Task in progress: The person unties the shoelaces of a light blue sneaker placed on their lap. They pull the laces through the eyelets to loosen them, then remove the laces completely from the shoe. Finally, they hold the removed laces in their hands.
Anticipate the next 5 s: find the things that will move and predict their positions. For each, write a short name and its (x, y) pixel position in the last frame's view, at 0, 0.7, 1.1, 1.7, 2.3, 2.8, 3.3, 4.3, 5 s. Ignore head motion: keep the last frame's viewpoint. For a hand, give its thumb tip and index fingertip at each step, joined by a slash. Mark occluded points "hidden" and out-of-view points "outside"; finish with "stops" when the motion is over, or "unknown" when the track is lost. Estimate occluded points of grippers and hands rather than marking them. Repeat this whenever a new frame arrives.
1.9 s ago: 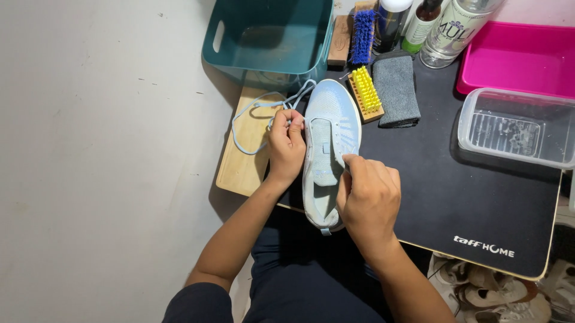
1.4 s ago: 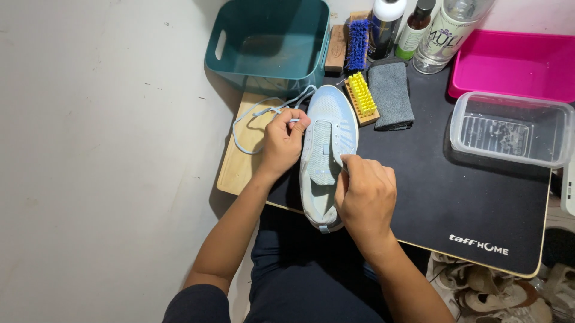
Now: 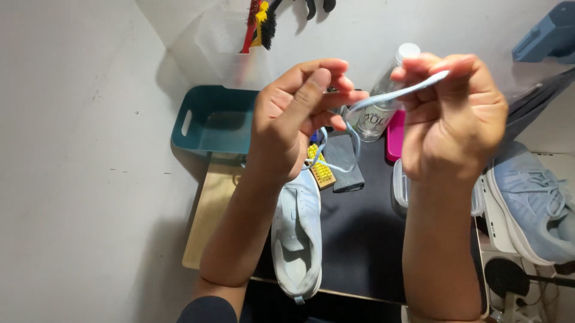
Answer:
light blue shoelace: (359, 108) (314, 89) (337, 45) (352, 76) (300, 101) (303, 101) (318, 88) (327, 107) (320, 96)
left hand: (323, 77)/(345, 69) (272, 68)/(297, 54) (269, 84)/(257, 58) (212, 101)/(216, 124) (269, 85)/(320, 97) (273, 68)/(336, 92) (284, 81)/(293, 67) (323, 95)/(328, 83) (316, 90)/(317, 81)
right hand: (467, 63)/(435, 72) (335, 92)/(332, 103) (401, 68)/(389, 81) (468, 49)/(456, 57) (330, 113)/(330, 89) (309, 123)/(298, 123) (317, 105)/(326, 105) (339, 87)/(345, 38) (317, 96)/(321, 75)

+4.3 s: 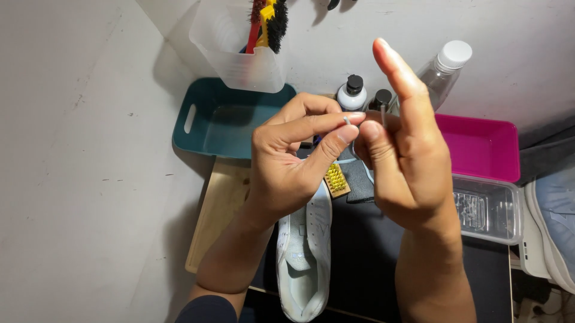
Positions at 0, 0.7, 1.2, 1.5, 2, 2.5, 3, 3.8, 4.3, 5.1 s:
light blue shoelace: (352, 144) (344, 129) (346, 152) (347, 150) (347, 151) (347, 151) (349, 151) (347, 152) (348, 152) (319, 117)
left hand: (349, 128)/(356, 112) (339, 123)/(342, 111) (347, 125)/(354, 124) (347, 127)/(354, 127) (347, 124)/(354, 124) (349, 126)/(355, 129) (349, 125)/(351, 128) (346, 125)/(349, 126) (345, 124)/(349, 131) (214, 88)/(220, 79)
right hand: (370, 118)/(385, 51) (340, 125)/(347, 100) (351, 123)/(360, 119) (376, 112)/(380, 121) (365, 115)/(366, 123) (384, 108)/(380, 117) (367, 113)/(366, 123) (366, 117)/(365, 122) (372, 114)/(374, 120) (360, 131)/(359, 151)

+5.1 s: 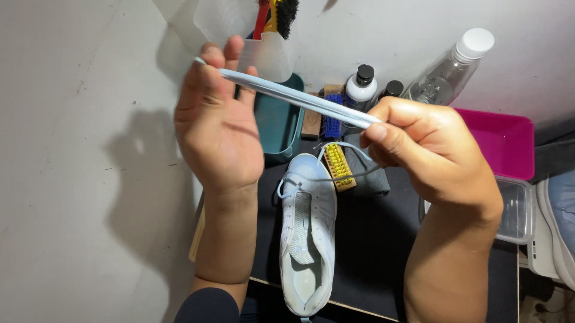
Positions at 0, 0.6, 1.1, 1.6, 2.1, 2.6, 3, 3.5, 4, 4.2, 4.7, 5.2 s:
light blue shoelace: (328, 109) (358, 167) (367, 89) (357, 155) (347, 115) (380, 99) (363, 122) (542, 149) outside outside outside outside
left hand: (217, 76)/(224, 67) (359, 130)/(342, 146) (263, 87)/(260, 133) (383, 164)/(362, 158) (302, 108)/(312, 144) (327, 55)/(349, 101) (218, 15)/(266, 63) outside outside outside (573, 64)/(552, 69) (541, 125)/(519, 112)
right hand: (372, 125)/(369, 146) (367, 139)/(376, 154) (469, 109)/(460, 151) (381, 139)/(391, 172) (391, 126)/(370, 135) (368, 131)/(335, 116) (404, 138)/(367, 171) (542, 158)/(547, 187) outside outside outside outside

